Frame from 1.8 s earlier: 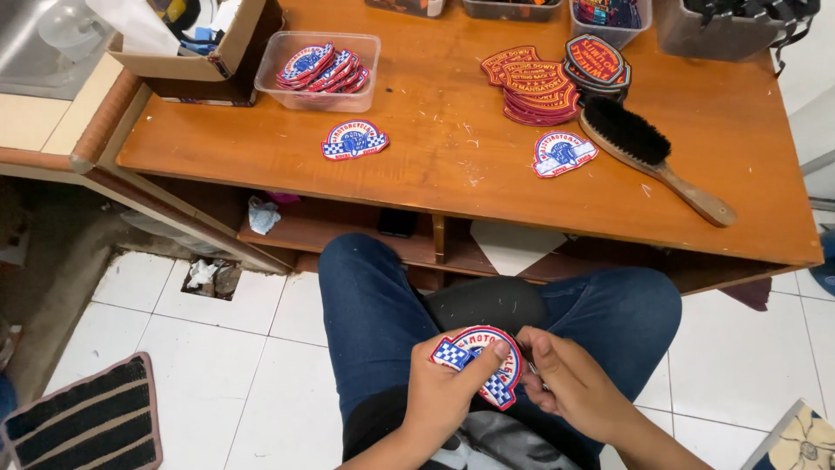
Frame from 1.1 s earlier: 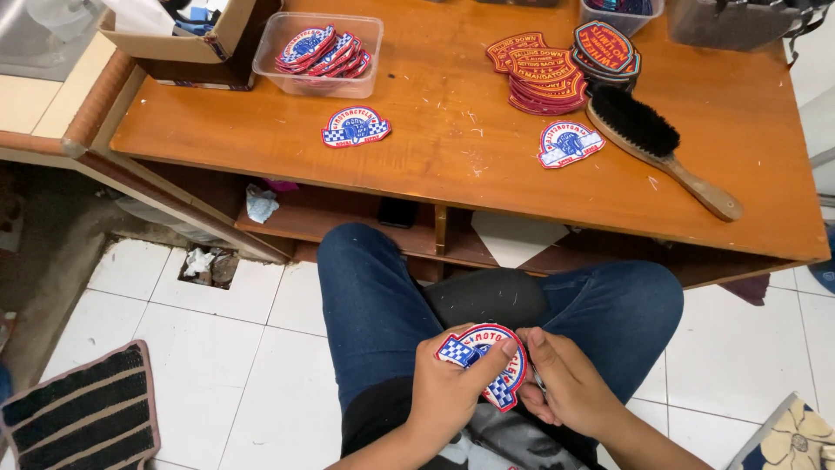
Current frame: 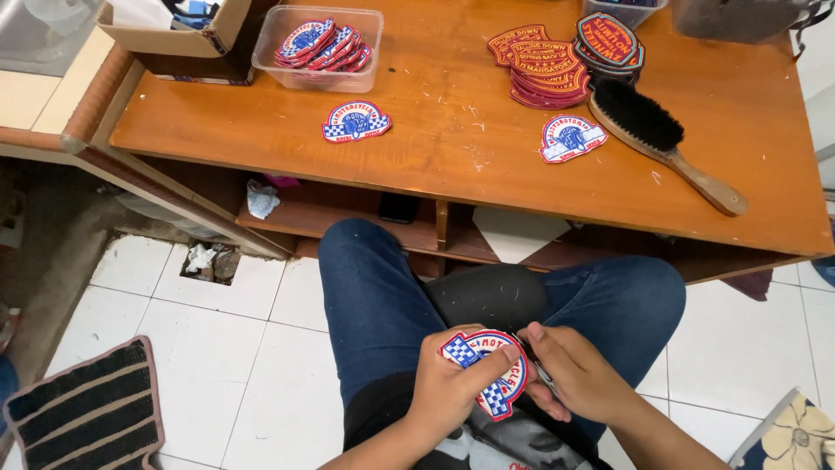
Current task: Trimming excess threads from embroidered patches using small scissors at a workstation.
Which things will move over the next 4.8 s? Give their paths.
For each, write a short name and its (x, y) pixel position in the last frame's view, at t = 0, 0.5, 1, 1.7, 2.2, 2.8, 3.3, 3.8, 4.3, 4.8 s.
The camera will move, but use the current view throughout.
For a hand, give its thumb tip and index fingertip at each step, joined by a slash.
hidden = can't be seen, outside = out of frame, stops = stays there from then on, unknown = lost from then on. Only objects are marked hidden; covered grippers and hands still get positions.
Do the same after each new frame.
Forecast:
red, white and blue motorcycle patch: (487, 371) (487, 369) (470, 343) (419, 166) (431, 54) (441, 95) (441, 133) stops
small black thread snips: (539, 368) (538, 367) (549, 320) (557, 206) (508, 78) (496, 119) (475, 122) (478, 130) stops
left hand: (516, 348)/(504, 370) (517, 348)/(510, 361) (485, 317)/(482, 340) (434, 146)/(445, 140) (441, 37)/(436, 29) (460, 76)/(463, 73) (456, 112)/(456, 124) (461, 111)/(461, 120) stops
right hand: (527, 325)/(540, 384) (526, 328)/(538, 380) (553, 285)/(544, 338) (568, 192)/(536, 194) (516, 49)/(496, 79) (496, 101)/(479, 124) (476, 99)/(468, 142) (476, 110)/(491, 151) (478, 120)/(496, 156) (476, 120)/(495, 152)

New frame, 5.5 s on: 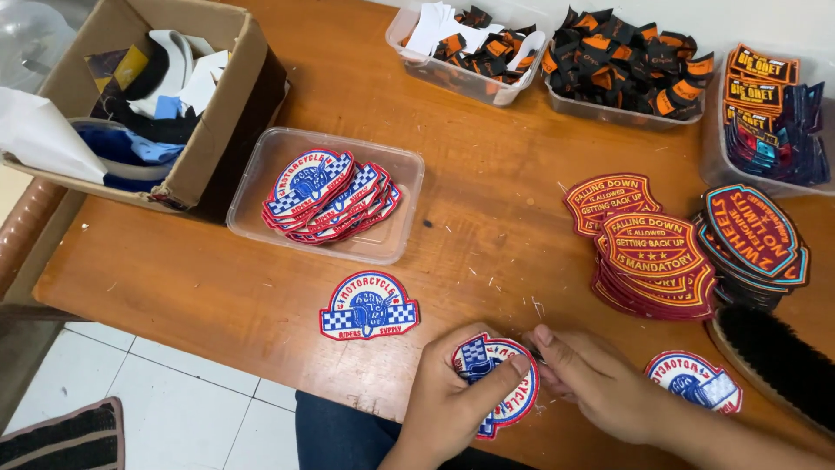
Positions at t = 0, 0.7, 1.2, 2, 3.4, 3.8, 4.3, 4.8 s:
left hand: (526, 357)/(516, 369) (527, 358)/(529, 361) (526, 351)/(520, 361) (529, 350)/(522, 363) (528, 359)/(524, 370) (528, 359)/(522, 372) (529, 363)/(514, 378) (528, 369)/(496, 386)
right hand: (538, 331)/(558, 385) (540, 330)/(564, 380) (543, 329)/(553, 385) (543, 327)/(528, 383) (537, 330)/(558, 384) (534, 331)/(548, 391) stops

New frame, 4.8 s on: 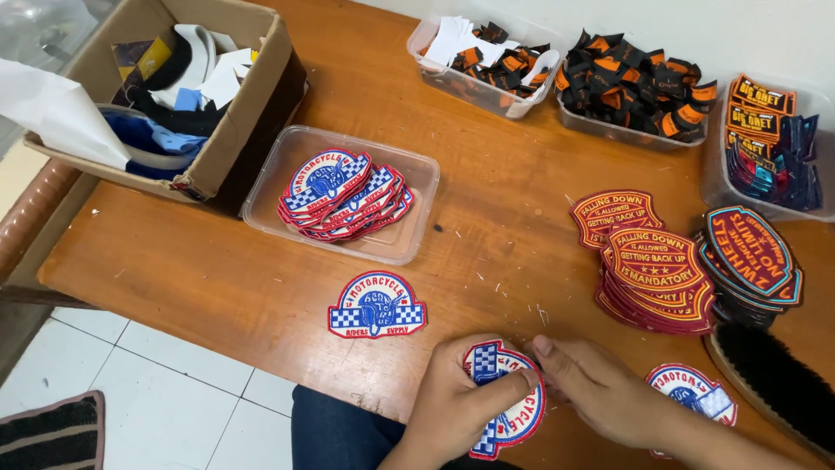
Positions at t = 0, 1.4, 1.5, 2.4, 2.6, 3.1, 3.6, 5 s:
red, white and blue motorcycle patch: (502, 397) (508, 395) (508, 393) (507, 392) (507, 392) (505, 394) (506, 397) (503, 371)
left hand: (535, 374)/(504, 389) (527, 360)/(510, 377) (526, 358)/(514, 372) (525, 356)/(507, 377) (524, 358)/(509, 376) (525, 358)/(508, 378) (527, 361)/(512, 379) (461, 328)/(517, 338)
right hand: (538, 341)/(555, 395) (533, 339)/(546, 386) (537, 339)/(551, 385) (534, 337)/(549, 386) (535, 336)/(551, 387) (534, 336)/(554, 386) (530, 340)/(557, 387) (524, 342)/(537, 342)

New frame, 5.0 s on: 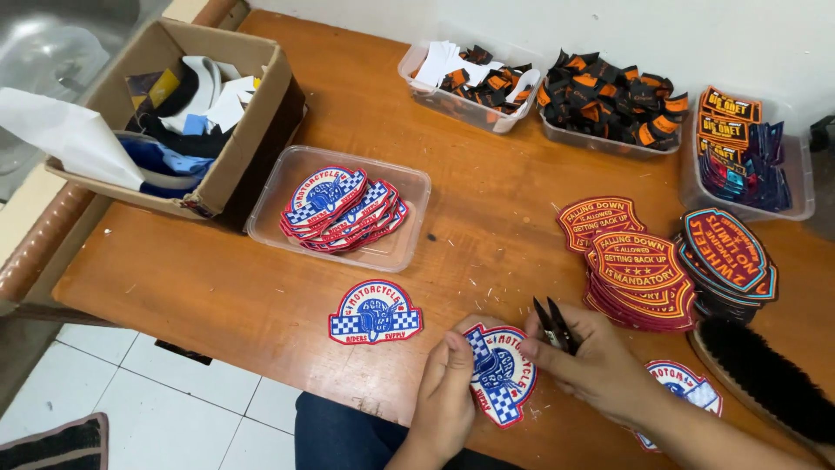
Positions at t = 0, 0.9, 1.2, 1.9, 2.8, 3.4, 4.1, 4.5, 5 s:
red, white and blue motorcycle patch: (497, 373) (520, 323) (523, 300) (500, 320) (466, 303) (462, 302) (475, 312) stops
small black thread snips: (556, 329) (574, 297) (584, 284) (566, 326) (557, 347) (550, 376) (554, 390) (546, 381) (550, 379)
left hand: (454, 331)/(509, 341) (547, 358)/(528, 303) (513, 354)/(489, 281) (486, 331)/(473, 265) (474, 347)/(450, 255) (495, 350)/(479, 277) (501, 358)/(495, 298) stops
right hand: (517, 345)/(530, 345) (538, 308)/(544, 295) (550, 298)/(555, 288) (533, 331)/(544, 355) (576, 317)/(518, 344) (535, 346)/(532, 385) (536, 358)/(536, 399) (532, 357)/(542, 397) (535, 356)/(547, 393)

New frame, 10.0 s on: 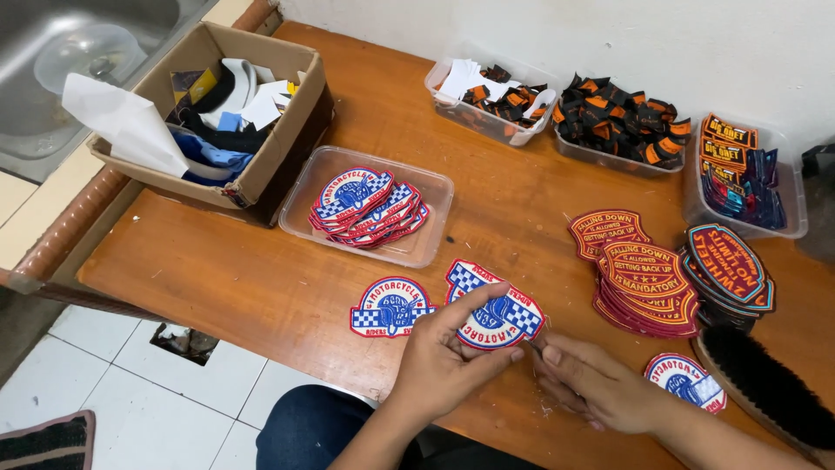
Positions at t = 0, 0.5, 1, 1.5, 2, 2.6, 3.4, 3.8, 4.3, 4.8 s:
red, white and blue motorcycle patch: (493, 305) (489, 304) (509, 337) (533, 358) (532, 323) (539, 326) (506, 354) (507, 360) stops
small black thread snips: (552, 366) (557, 344) (582, 330) (581, 323) (620, 315) (614, 314) (547, 351) stops
left hand: (518, 352)/(510, 292) (518, 347)/(512, 297) (533, 346)/(527, 319) (539, 379)/(559, 339) (577, 413)/(534, 296) (516, 333)/(497, 264) (518, 334)/(513, 325) (525, 339)/(515, 327) stops
right hand: (543, 352)/(553, 385) (570, 365)/(538, 365) (549, 342)/(547, 332) (545, 337)/(547, 359) (580, 318)/(579, 315) (582, 319)/(574, 315) (552, 351)/(513, 361) (552, 346)/(548, 382) (554, 347)/(528, 373) (551, 347)/(531, 377)

